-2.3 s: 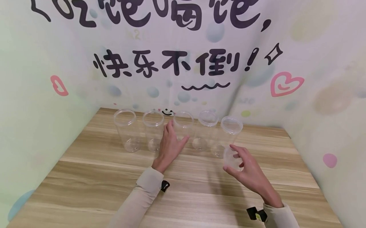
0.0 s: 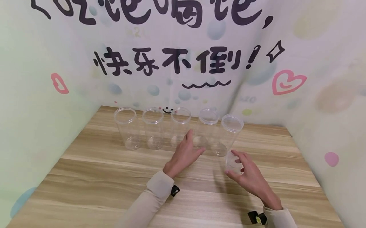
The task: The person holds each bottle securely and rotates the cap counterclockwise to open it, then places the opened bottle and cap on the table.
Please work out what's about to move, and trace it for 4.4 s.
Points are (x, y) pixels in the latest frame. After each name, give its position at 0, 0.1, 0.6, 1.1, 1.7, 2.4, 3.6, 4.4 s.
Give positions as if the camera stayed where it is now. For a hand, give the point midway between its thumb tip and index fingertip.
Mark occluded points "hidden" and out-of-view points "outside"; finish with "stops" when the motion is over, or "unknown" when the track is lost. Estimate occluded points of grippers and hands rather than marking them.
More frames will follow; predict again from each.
clear round plastic lid: (234, 163) (234, 163) (233, 164) (233, 165) (232, 168) (230, 171) (229, 172) (231, 175)
left hand: (198, 138) (198, 136) (200, 131) (203, 127) (204, 124) (204, 125) (205, 129) (204, 130)
right hand: (228, 161) (228, 161) (227, 163) (227, 166) (227, 168) (224, 170) (224, 172) (226, 172)

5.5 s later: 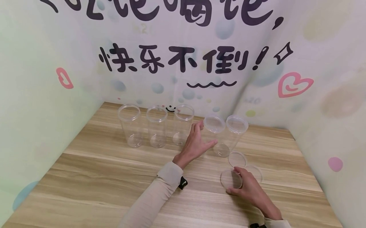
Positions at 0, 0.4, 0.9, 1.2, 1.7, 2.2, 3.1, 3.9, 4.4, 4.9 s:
clear plastic jar: (208, 137) (208, 138) (208, 138) (208, 139) (210, 140) (213, 143) stops
clear round plastic lid: (214, 124) (216, 124) (215, 124) (216, 125) (220, 128) (226, 134) (226, 138) stops
left hand: (209, 131) (210, 132) (209, 132) (210, 133) (213, 136) (218, 140) (219, 144) stops
right hand: (230, 179) (229, 179) (228, 179) (230, 173) (232, 149) (227, 139) (225, 137) (223, 137) (222, 137) (227, 136)

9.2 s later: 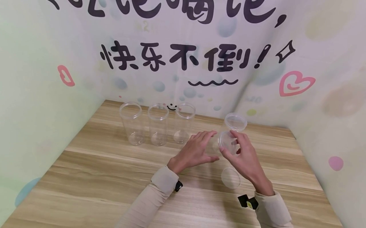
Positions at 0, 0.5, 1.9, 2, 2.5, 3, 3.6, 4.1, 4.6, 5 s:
clear plastic jar: (213, 146) hidden (213, 146) (213, 146) (213, 147) (214, 147) (216, 147) stops
clear round plastic lid: (228, 142) (228, 143) (228, 143) (228, 143) (228, 144) (228, 143) (230, 143) (233, 143) (235, 145) (232, 143)

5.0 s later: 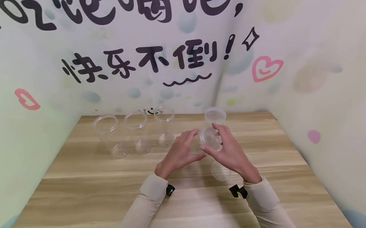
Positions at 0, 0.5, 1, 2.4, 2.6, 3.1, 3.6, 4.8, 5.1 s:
clear plastic jar: (200, 144) (198, 144) (201, 143) (199, 143) (199, 144) (198, 144) (197, 144) (183, 142) (177, 142)
clear round plastic lid: (210, 139) (209, 138) (211, 138) (210, 137) (210, 138) (210, 139) (209, 139) (216, 139) (218, 139)
left hand: (202, 143) (200, 142) (203, 143) (201, 143) (201, 143) (200, 144) (199, 144) (185, 139) (179, 138)
right hand: (206, 135) (208, 135) (209, 136) (208, 134) (207, 135) (207, 136) (207, 136) (211, 137) (213, 138)

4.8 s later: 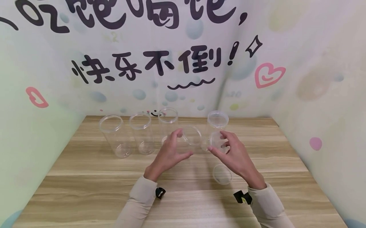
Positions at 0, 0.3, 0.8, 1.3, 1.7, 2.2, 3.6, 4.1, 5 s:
clear plastic jar: (185, 144) (180, 144) (174, 143) (170, 143) (167, 143) stops
clear round plastic lid: (218, 142) (220, 142) (224, 144) (226, 145) (227, 146) (229, 147) (230, 150) (233, 152) (236, 157)
left hand: (187, 141) (181, 140) (176, 139) (172, 139) (168, 138) (166, 140) (193, 155) (202, 139) (208, 130)
right hand: (214, 140) (216, 141) (219, 142) (221, 142) (223, 143) (224, 145) (227, 148) (229, 150) (231, 154)

